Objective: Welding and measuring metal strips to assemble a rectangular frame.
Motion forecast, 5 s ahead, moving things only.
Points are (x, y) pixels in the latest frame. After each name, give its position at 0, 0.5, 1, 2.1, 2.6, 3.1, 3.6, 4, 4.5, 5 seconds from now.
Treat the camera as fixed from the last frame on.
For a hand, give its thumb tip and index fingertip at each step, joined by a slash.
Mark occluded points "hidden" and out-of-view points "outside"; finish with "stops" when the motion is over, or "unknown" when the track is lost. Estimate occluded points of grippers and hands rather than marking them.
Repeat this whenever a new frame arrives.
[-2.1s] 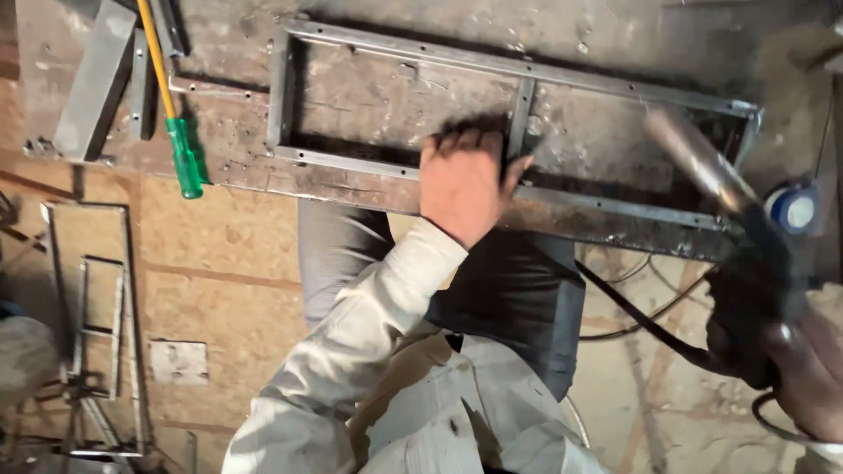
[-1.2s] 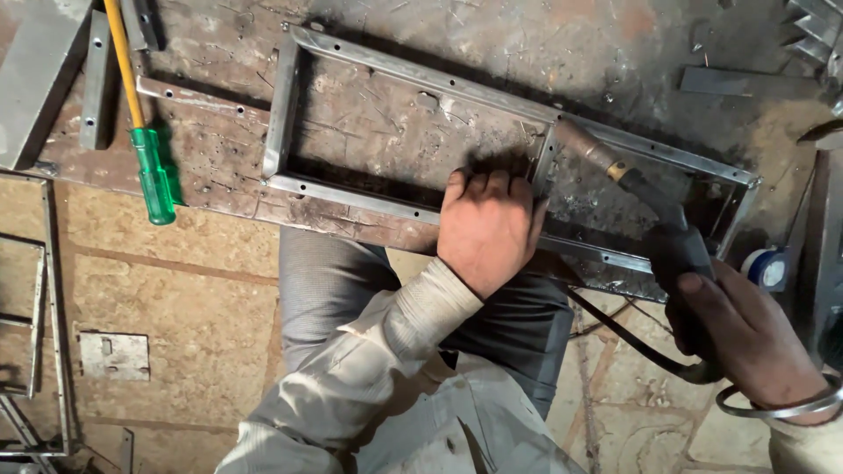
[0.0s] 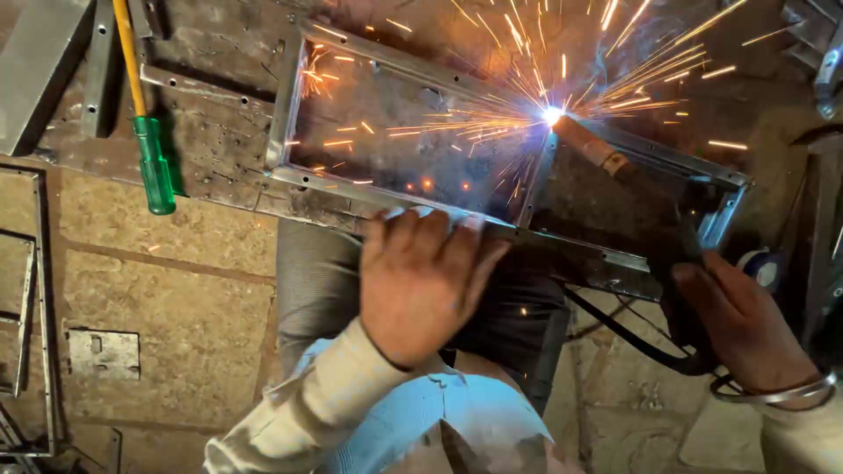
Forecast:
black MIG welding torch: (672, 240) (662, 294) (624, 343) (589, 354) (587, 356) (567, 348) (621, 355) (610, 348) (616, 346) (613, 337)
rectangular steel frame with crossbar: (523, 159) (523, 159) (521, 174) (527, 192) (535, 165) (538, 159) (540, 184) (534, 178) (539, 191) (533, 201)
left hand: (501, 249)/(472, 214) (481, 279)/(464, 237) (496, 294)/(505, 235) (490, 290)/(487, 244) (558, 167)/(530, 129) (558, 170)/(531, 127) (526, 287)/(517, 208) (522, 283)/(524, 216) (459, 215)/(438, 179) (468, 237)/(469, 209)
right hand: (678, 269)/(673, 285) (668, 323)/(655, 332) (628, 377)/(625, 369) (591, 382)/(588, 362) (583, 386)/(584, 359) (557, 371)/(574, 344) (623, 385)/(605, 362) (611, 377)/(598, 367) (616, 377)/(604, 377) (614, 362)/(599, 359)

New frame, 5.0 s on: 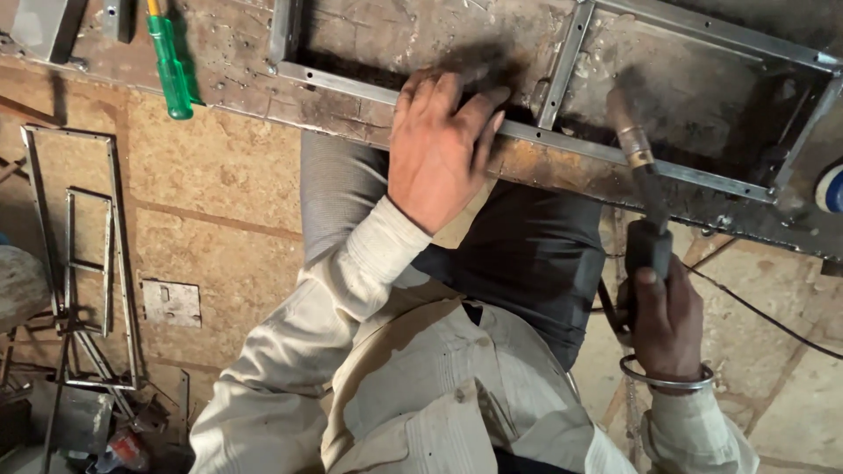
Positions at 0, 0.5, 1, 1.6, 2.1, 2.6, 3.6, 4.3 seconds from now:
black MIG welding torch: (648, 242) (641, 246) (657, 263) (655, 267) (660, 261) (675, 263) (678, 254) (673, 256)
rectangular steel frame with crossbar: (560, 63) (573, 61) (525, 70) stops
left hand: (496, 117)/(498, 88) (554, 171)/(560, 112) (518, 217)/(522, 173) (280, 191)/(254, 171) (276, 193)/(250, 173) (262, 190)/(235, 170) (263, 198)/(239, 179) (264, 197)/(240, 178)
right hand: (649, 265)/(634, 269) (644, 266)/(631, 268) (667, 294)/(660, 296) (667, 292)/(665, 304) (668, 290)/(666, 302) (689, 288)/(677, 294) (688, 282)/(673, 264) (687, 284)/(674, 288)

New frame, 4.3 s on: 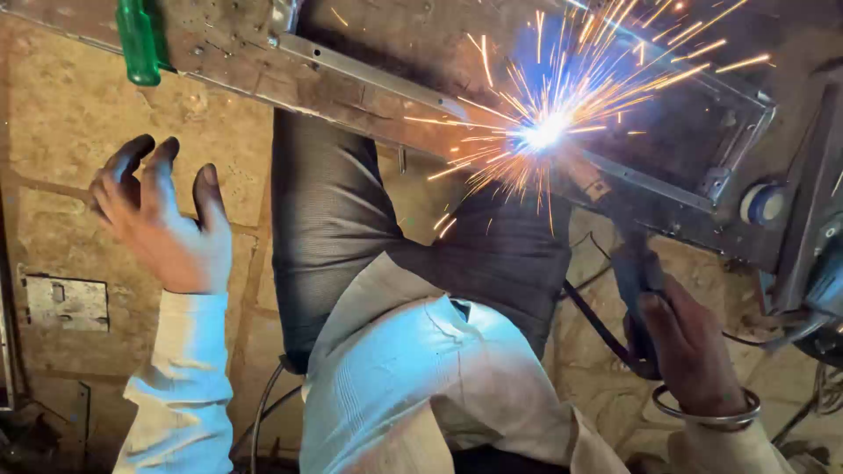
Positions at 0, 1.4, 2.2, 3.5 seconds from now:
black MIG welding torch: (635, 266) (684, 229) (683, 217) (683, 226)
left hand: (206, 178)/(176, 152) (191, 201)/(161, 181) (239, 312)/(222, 306) (233, 305)/(216, 300)
right hand: (650, 293)/(631, 295) (692, 252)/(672, 281) (699, 238)/(666, 252) (697, 246)/(674, 270)

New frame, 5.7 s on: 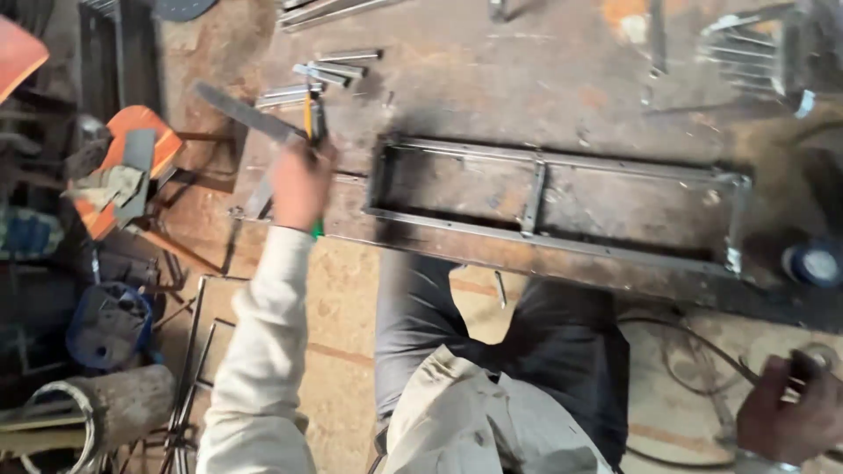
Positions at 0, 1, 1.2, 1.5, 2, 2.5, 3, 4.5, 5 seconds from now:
black MIG welding torch: (803, 371) hidden hidden hidden hidden outside stops
rectangular steel frame with crossbar: (547, 200) (545, 197) (538, 193) (545, 193) (537, 216) (540, 210) (533, 187) (516, 169) (493, 70)
left hand: (334, 141)/(321, 151) (386, 180)/(365, 175) (383, 181)/(364, 179) (387, 182)/(367, 182) (388, 191)/(370, 191) (386, 187)/(368, 189) (382, 157)/(359, 158) (274, 142)/(264, 120) (324, 78)/(308, 63)

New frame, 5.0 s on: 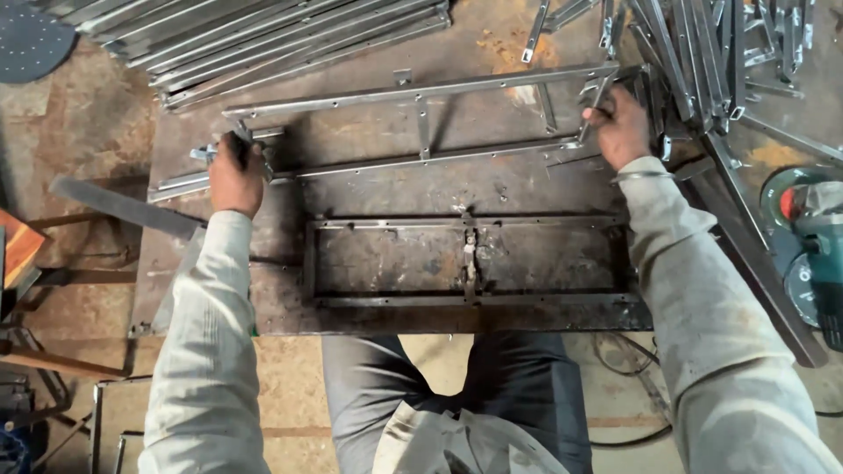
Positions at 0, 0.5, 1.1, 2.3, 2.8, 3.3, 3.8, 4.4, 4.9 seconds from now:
black MIG welding torch: (765, 381) (765, 381) (765, 381) (775, 384) (741, 423) (702, 325) (663, 176) (661, 148) (661, 149)
rectangular steel frame with crossbar: (423, 126) (426, 132) (428, 121) (435, 112) stops
left hand: (257, 148)/(238, 135) (261, 145)/(250, 135) (271, 137)/(261, 136) (130, 257)/(115, 256) (376, 248)/(346, 212) (632, 225)/(603, 207) (622, 166)/(588, 174) (632, 150)/(579, 173) (640, 147)/(597, 164)
right hand: (584, 113)/(596, 93) (584, 141)/(600, 109) (584, 111)/(592, 105) (746, 421)/(754, 422) (720, 422)/(730, 420) (703, 353)/(683, 343) (677, 185)/(634, 206) (672, 157)/(632, 176) (673, 158)/(630, 178)

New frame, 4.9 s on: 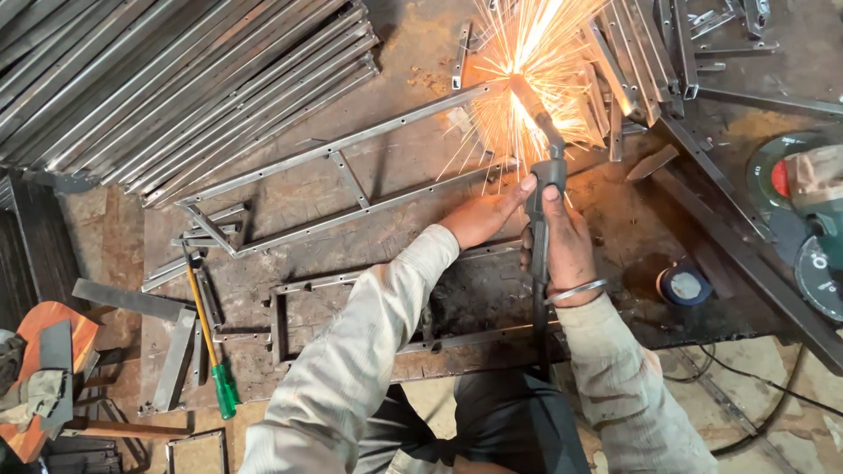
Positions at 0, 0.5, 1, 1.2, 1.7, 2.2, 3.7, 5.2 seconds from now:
black MIG welding torch: (548, 179) (545, 180) (543, 181) (543, 182) (545, 180) (549, 181) (542, 185) (531, 191)
left hand: (527, 182)/(519, 193) (526, 182)/(524, 189) (525, 186)/(516, 208) (527, 186)/(518, 206) (529, 188)/(528, 186) (528, 186)/(524, 194) (528, 194)/(523, 210) (519, 200)/(522, 193)

